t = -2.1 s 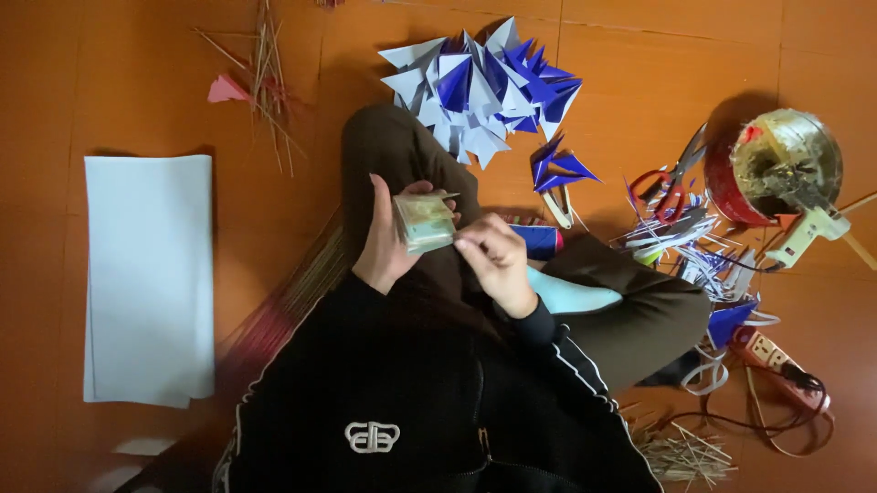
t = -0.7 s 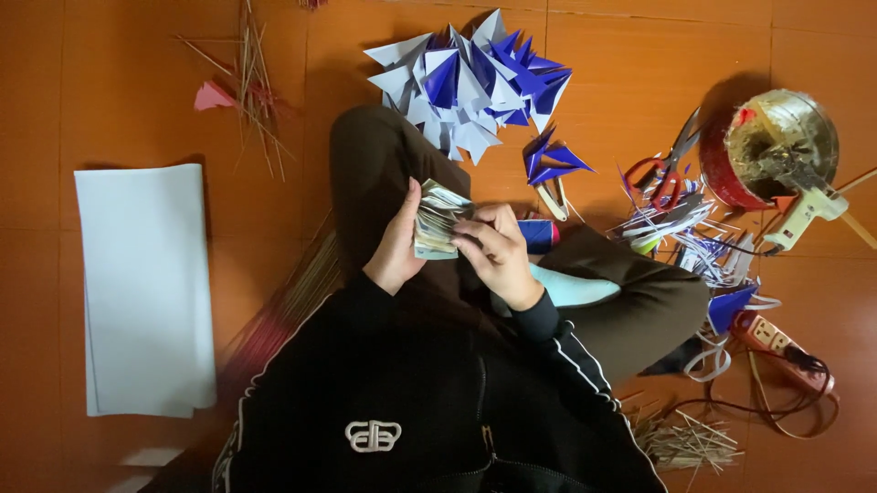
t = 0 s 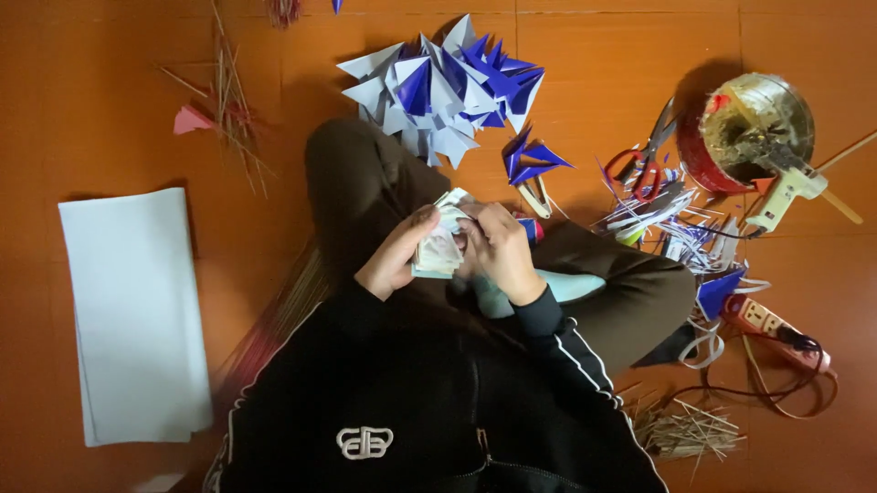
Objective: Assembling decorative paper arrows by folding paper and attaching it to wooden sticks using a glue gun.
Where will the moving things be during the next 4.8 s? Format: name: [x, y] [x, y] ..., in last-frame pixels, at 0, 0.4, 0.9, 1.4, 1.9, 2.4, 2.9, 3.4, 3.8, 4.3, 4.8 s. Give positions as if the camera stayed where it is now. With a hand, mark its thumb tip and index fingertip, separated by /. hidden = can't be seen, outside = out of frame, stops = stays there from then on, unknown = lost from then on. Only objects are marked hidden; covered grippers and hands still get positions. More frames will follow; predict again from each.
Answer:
stack of banknotes: [441, 240] [472, 245] [536, 253] [459, 311] hidden hidden hidden hidden hidden hidden hidden
single pale blue banknote: hidden [508, 218] [614, 235] outside [848, 325] [848, 325] [848, 325] hidden hidden hidden hidden
small cream stapler: [536, 199] [536, 199] [536, 199] [536, 199] [536, 199] [536, 199] [530, 198] [531, 198] [538, 200] [623, 176] [712, 178]
left hand: [434, 206]/[451, 209] [480, 208]/[487, 219] [563, 213]/[559, 221] [472, 288]/[476, 283] [375, 324]/[391, 316] [282, 364]/[300, 363] [298, 380]/[316, 385] [290, 393]/[302, 402] [456, 147]/[455, 140] [517, 128]/[511, 115] [567, 172]/[580, 164]
right hand: [457, 220]/[461, 214] [577, 211]/[577, 221] [609, 247]/[648, 209] outside outside [531, 179]/[525, 174] [526, 194]/[524, 191] [514, 185]/[516, 184] [512, 214]/[528, 193] [572, 205]/[557, 192] [573, 200]/[587, 162]

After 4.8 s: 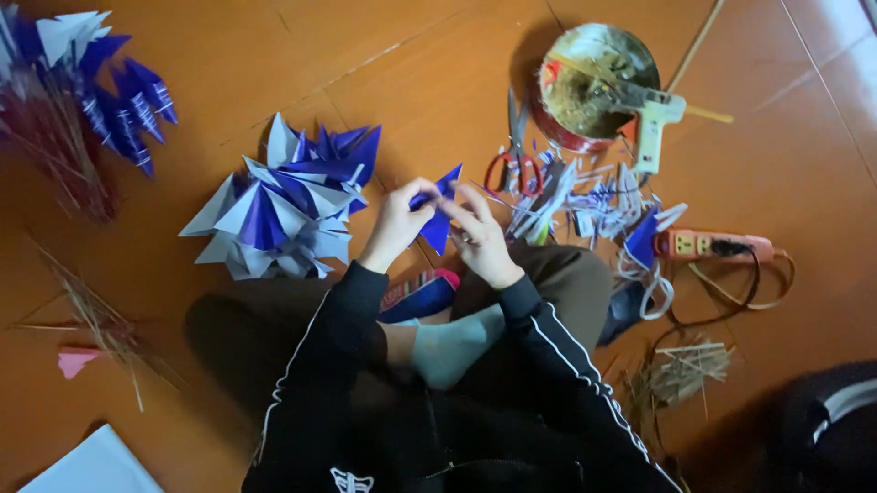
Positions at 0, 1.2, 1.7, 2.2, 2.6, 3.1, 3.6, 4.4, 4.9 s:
small cream stapler: [463, 236] [579, 315] [557, 283] [529, 299] [463, 261] [453, 267] [433, 299] [551, 346] [586, 332]
folded blue paper arrowhead: [438, 210] [447, 245] [443, 235] [434, 220] [442, 226] [467, 235] [426, 245] hidden hidden
folded blue paper arrowhead: hidden hidden hidden hidden hidden hidden hidden [403, 233] [427, 236]
left hand: [436, 207]/[441, 196] [445, 232]/[437, 219] [438, 226]/[437, 206] [424, 241]/[422, 244] [428, 242]/[426, 239] [430, 247]/[435, 241] [344, 227]/[334, 214] [406, 253]/[399, 236] [419, 250]/[412, 248]
right hand: [453, 228]/[439, 198] [452, 243]/[454, 236] [440, 244]/[446, 234] [457, 226]/[483, 190] [443, 247]/[450, 240] [444, 245]/[450, 249] [464, 228]/[453, 225] [438, 248]/[438, 220] [440, 246]/[438, 239]

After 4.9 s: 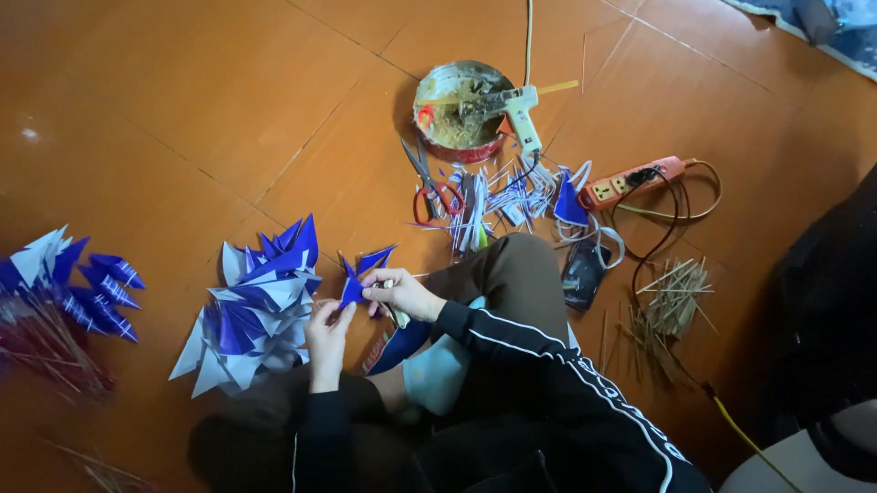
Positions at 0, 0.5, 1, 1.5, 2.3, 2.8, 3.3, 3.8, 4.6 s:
small cream stapler: [396, 307] [394, 311] [398, 313] [394, 317] [385, 291] [397, 274] [379, 299] [386, 289] [390, 279]
folded blue paper arrowhead: [352, 289] [349, 282] [355, 296] [353, 301] [358, 300] [357, 276] [374, 280] [375, 288] [365, 315]
left hand: [354, 303]/[349, 304] [349, 295]/[348, 296] [352, 301]/[352, 305] [354, 301]/[347, 296] [367, 306]/[368, 305] [356, 294]/[358, 296] [364, 301]/[368, 298] [381, 304]/[373, 293] [227, 331]/[206, 335]
right hand: [363, 292]/[360, 287] [370, 283]/[364, 272] [376, 282]/[377, 278] [364, 306]/[365, 299] [362, 301]/[364, 285] [384, 263]/[383, 271] [366, 307]/[372, 300] [374, 293]/[384, 291] [377, 268]/[375, 268]

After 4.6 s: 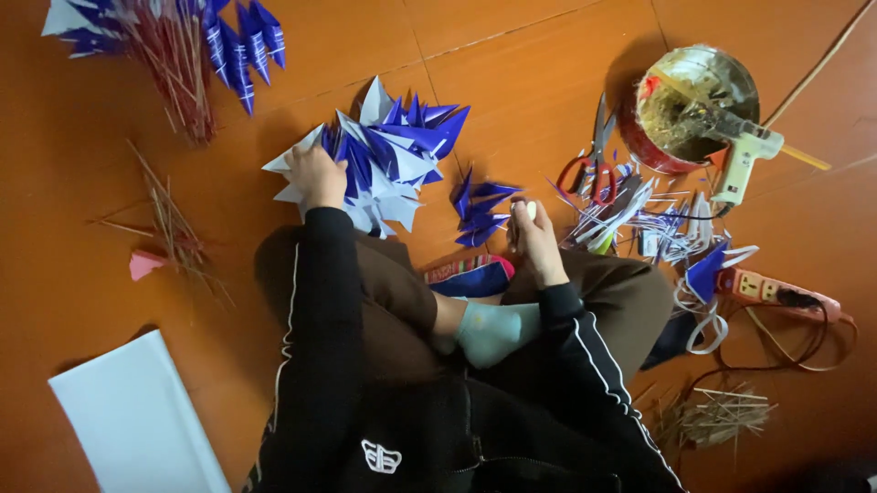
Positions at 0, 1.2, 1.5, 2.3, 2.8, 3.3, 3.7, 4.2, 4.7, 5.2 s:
small cream stapler: [523, 219] [502, 253] [500, 259] [489, 236] [498, 225] [488, 206] [480, 222] [477, 224] [517, 211] [502, 213]
folded blue paper arrowhead: hidden [486, 214] [488, 221] [487, 207] [486, 212] [474, 188] [497, 207] [488, 214] [478, 234] hidden
left hand: [342, 163]/[324, 154] [455, 213]/[451, 218] [464, 213]/[468, 219] [465, 215]/[470, 201] [447, 217]/[456, 216] [449, 201]/[446, 200] [470, 211]/[474, 210] [462, 230]/[465, 213] [371, 145]/[373, 142] [374, 168]/[372, 163]
right hand: [521, 203]/[515, 201] [498, 213]/[499, 211] [486, 220]/[487, 214] [470, 240]/[474, 233] [482, 225]/[487, 202] [491, 208]/[492, 193] [474, 220]/[478, 221] [470, 220]/[478, 226] [520, 198]/[510, 195] [489, 207]/[490, 204]

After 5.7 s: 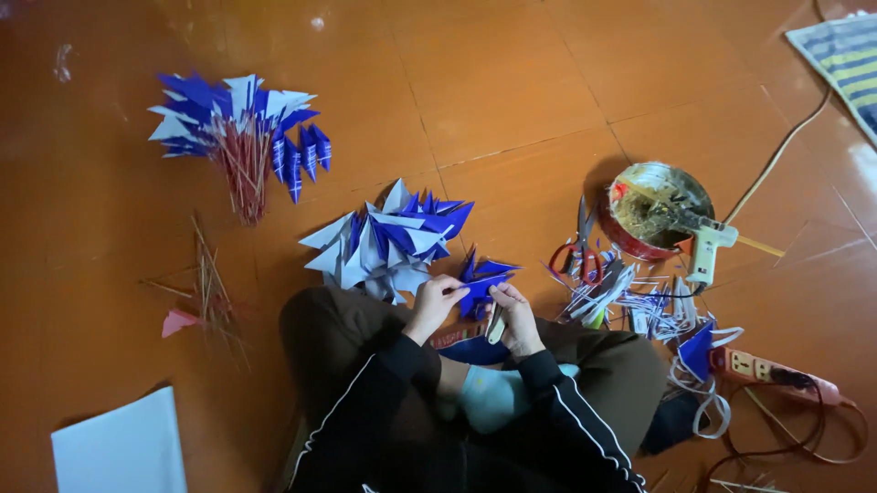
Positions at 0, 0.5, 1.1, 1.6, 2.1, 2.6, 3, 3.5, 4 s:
small cream stapler: [495, 323] [506, 330] [500, 333] [502, 335] [493, 314] [504, 298] [527, 294] [476, 301] [485, 308]
folded blue paper arrowhead: [477, 288] [483, 292] [484, 301] [470, 302] [475, 301] [481, 291] [475, 278] [467, 276] [497, 298]
right hand: [492, 287]/[495, 289] [499, 292]/[499, 289] [486, 300]/[487, 292] [477, 305]/[476, 304] [479, 314]/[476, 310] [483, 297]/[490, 280] [519, 280]/[519, 279] [471, 304]/[478, 297] [482, 304]/[486, 303]

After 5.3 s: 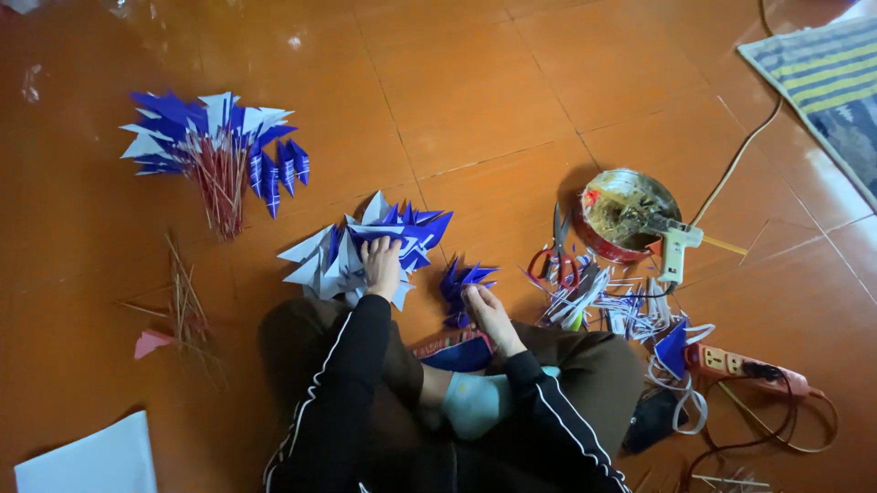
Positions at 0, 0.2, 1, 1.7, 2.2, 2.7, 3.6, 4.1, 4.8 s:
small cream stapler: [471, 299] [469, 303] [467, 309] [480, 328] [480, 331] [485, 342] [487, 312] [501, 303] [478, 316]
folded blue paper arrowhead: hidden hidden [396, 256] [466, 293] [471, 293] [461, 320] [467, 314] [468, 292] [491, 306]
left hand: [394, 251]/[397, 245] [393, 248]/[394, 246] [398, 273]/[395, 276] [460, 296]/[457, 294] [449, 290]/[455, 297] [460, 311]/[456, 302] [462, 317]/[462, 316] [455, 305]/[454, 306] [460, 310]/[468, 305]
right hand: [468, 286]/[462, 291] [470, 289]/[461, 297] [468, 291]/[459, 297] [475, 293]/[482, 294] [481, 300]/[481, 296] [462, 322]/[467, 317] [464, 312]/[474, 295] [504, 289]/[494, 287] [467, 312]/[472, 315]

